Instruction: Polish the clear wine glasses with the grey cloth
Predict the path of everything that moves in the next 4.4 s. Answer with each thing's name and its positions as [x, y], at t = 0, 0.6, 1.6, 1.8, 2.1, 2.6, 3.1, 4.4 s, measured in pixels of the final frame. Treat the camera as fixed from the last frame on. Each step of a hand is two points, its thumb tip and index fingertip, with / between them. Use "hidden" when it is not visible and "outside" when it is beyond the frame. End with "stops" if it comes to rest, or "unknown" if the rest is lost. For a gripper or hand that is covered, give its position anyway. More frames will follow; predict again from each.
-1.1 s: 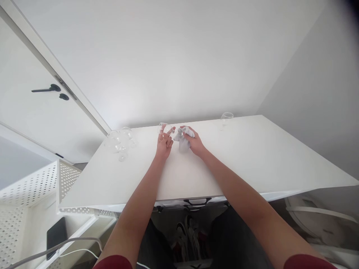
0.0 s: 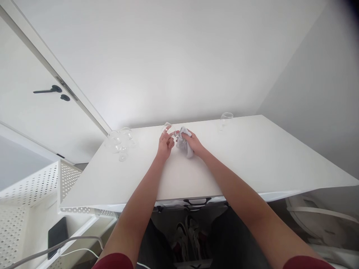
grey cloth: [188, 140] [189, 139] [176, 149] [176, 149] [187, 147] [201, 147] [200, 148] [196, 146]
clear wine glass: [171, 132] [175, 132] [171, 134] [173, 133] [190, 126] [213, 122] stops
left hand: [167, 130]/[172, 126] [178, 135]/[174, 127] [176, 133]/[171, 127] [176, 133]/[169, 127] [169, 131]/[169, 130] [169, 131]/[172, 134] [163, 130]/[166, 133] [129, 139]/[127, 136]

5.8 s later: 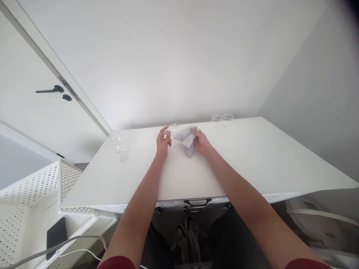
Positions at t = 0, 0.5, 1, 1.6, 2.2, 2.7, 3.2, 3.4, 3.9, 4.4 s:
clear wine glass: [169, 131] [170, 131] [174, 135] [177, 137] stops
left hand: [171, 132]/[169, 128] [171, 132]/[169, 128] [176, 135]/[174, 129] [178, 137]/[178, 132] [179, 137]/[177, 132] stops

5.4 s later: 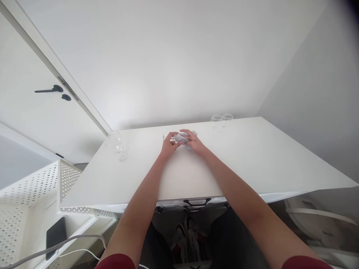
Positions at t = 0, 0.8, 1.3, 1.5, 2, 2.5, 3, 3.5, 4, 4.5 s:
grey cloth: [182, 138] [184, 139] [186, 142] [186, 145] [190, 143] [182, 140] [188, 133] [188, 129] [187, 133] [189, 133]
clear wine glass: [178, 138] [176, 138] [172, 137] [178, 138] [185, 136] [172, 126] [182, 131] [186, 134] [188, 135] [190, 137]
left hand: [183, 141]/[178, 134] [182, 141]/[176, 133] [176, 135]/[172, 131] [182, 138]/[179, 132] [180, 138]/[180, 139] [171, 134]/[172, 138] [179, 137]/[178, 144] [183, 141]/[181, 146] [185, 142]/[182, 148] [186, 144]/[182, 152]
right hand: [186, 144]/[181, 131] [186, 143]/[181, 130] [188, 134]/[185, 132] [184, 136]/[183, 136] [190, 133]/[191, 134] [185, 136]/[189, 135] [192, 131]/[189, 127] [188, 132]/[191, 128] [186, 135]/[188, 130] [196, 132]/[188, 131]

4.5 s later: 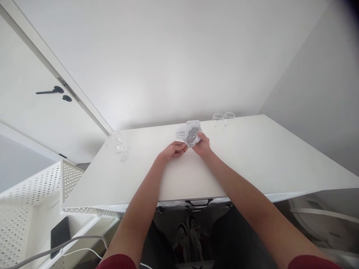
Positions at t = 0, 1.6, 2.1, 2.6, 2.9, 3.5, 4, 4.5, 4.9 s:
grey cloth: [190, 132] [178, 149] [177, 145] [187, 139] [186, 139] [188, 140] stops
clear wine glass: [191, 137] [175, 134] [172, 133] [169, 132] [171, 135] [176, 136] stops
left hand: [187, 144]/[184, 152] [176, 135]/[176, 129] [174, 135]/[173, 128] [171, 133]/[167, 127] [177, 137]/[168, 128] [184, 142]/[174, 130] stops
right hand: [197, 131]/[189, 131] [178, 144]/[177, 145] [175, 145]/[178, 144] [192, 129]/[193, 132] [184, 135]/[183, 134] [185, 136]/[186, 135] stops

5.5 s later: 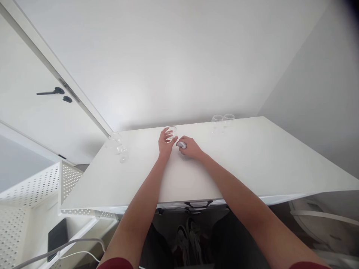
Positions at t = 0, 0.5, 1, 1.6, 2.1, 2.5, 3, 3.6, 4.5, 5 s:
grey cloth: [181, 144] [179, 149] [213, 152] [224, 149] [224, 148] [225, 148] [225, 148] [226, 151] [182, 143] [182, 141]
clear wine glass: [172, 135] [176, 134] [222, 132] [229, 130] stops
clear wine glass: [118, 148] [118, 148] [118, 148] [118, 148] [118, 148] [118, 148] [117, 147] [166, 134] [174, 137] [176, 138]
left hand: [177, 137]/[169, 128] [179, 137]/[170, 127] [173, 135]/[174, 135] [172, 133]/[174, 136] [148, 135]/[151, 137] [118, 153]/[131, 147] [115, 157]/[119, 152] [158, 132]/[164, 130] [167, 133]/[172, 135] [172, 135]/[175, 136]
right hand: [181, 149]/[176, 146] [180, 152]/[176, 148] [211, 152]/[214, 148] [223, 149]/[224, 144] [224, 149]/[225, 148] [224, 149]/[225, 148] [224, 149]/[225, 149] [227, 145]/[224, 142] [182, 142]/[183, 133] [185, 139]/[185, 126]

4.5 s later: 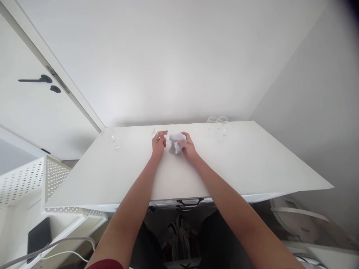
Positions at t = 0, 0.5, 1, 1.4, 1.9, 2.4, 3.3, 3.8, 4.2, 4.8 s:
grey cloth: [177, 143] [177, 141] [175, 142] [174, 140] [176, 140] [175, 140] [177, 139] [178, 139] [190, 134] [189, 135]
clear wine glass: [169, 137] [171, 138] [170, 139] [170, 138] [172, 138] [170, 138] [172, 138] [173, 137] [186, 134] [186, 137]
left hand: [162, 132]/[168, 134] [168, 134]/[170, 136] [166, 133]/[167, 135] [167, 135]/[168, 135] [166, 133]/[169, 137] [167, 133]/[169, 133] [169, 135]/[168, 135] [169, 134]/[169, 135] [167, 135]/[168, 133] [178, 143]/[178, 147]
right hand: [177, 142]/[179, 133] [180, 138]/[180, 126] [177, 140]/[176, 129] [173, 144]/[175, 131] [173, 144]/[176, 130] [173, 143]/[178, 128] [178, 139]/[180, 128] [174, 141]/[180, 127] [190, 132]/[192, 127] [195, 132]/[195, 131]

